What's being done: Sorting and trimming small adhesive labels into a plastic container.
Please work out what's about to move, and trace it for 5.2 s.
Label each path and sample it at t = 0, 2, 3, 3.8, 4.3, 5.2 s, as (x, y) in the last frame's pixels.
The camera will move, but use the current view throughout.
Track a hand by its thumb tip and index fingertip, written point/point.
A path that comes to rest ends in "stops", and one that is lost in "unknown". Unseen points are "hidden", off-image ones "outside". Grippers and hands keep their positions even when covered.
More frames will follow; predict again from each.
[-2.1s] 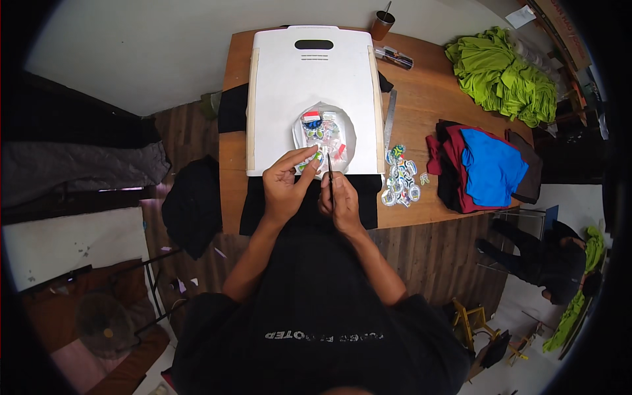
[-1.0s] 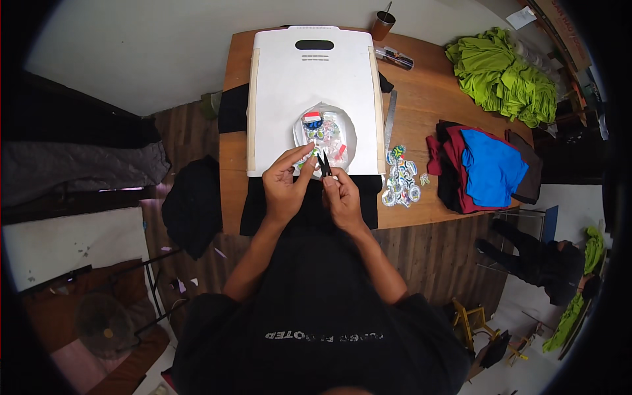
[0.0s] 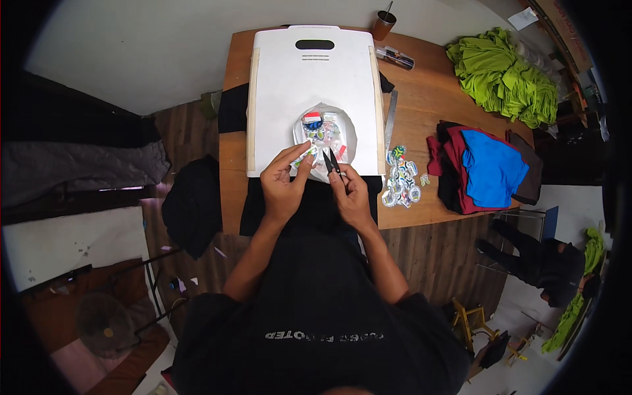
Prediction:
white label with green and blue print: (307, 155) (319, 161) stops
right hand: (326, 175)/(321, 169) (334, 178)/(320, 186) stops

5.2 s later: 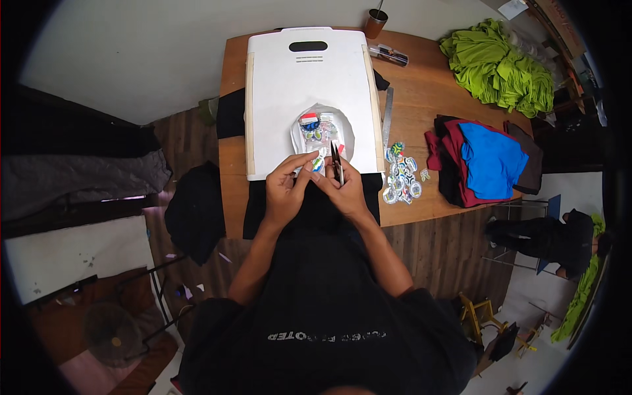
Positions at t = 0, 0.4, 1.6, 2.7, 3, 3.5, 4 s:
black thread snips: (338, 163) (341, 159) (365, 151) (352, 156) (330, 165) (327, 168) (328, 173)
white label with green and blue print: (319, 162) (320, 165) (334, 148) (322, 157) (313, 153) stops
left hand: (307, 162)/(312, 148) (311, 164)/(312, 151) (304, 161)/(308, 152) (314, 158)/(313, 142) (307, 154)/(302, 137) stops
right hand: (310, 171)/(316, 164) (322, 157)/(320, 162) (343, 148)/(342, 151) (342, 156)/(329, 156) (332, 166)/(315, 169) (329, 170)/(314, 175) (331, 170)/(313, 170)

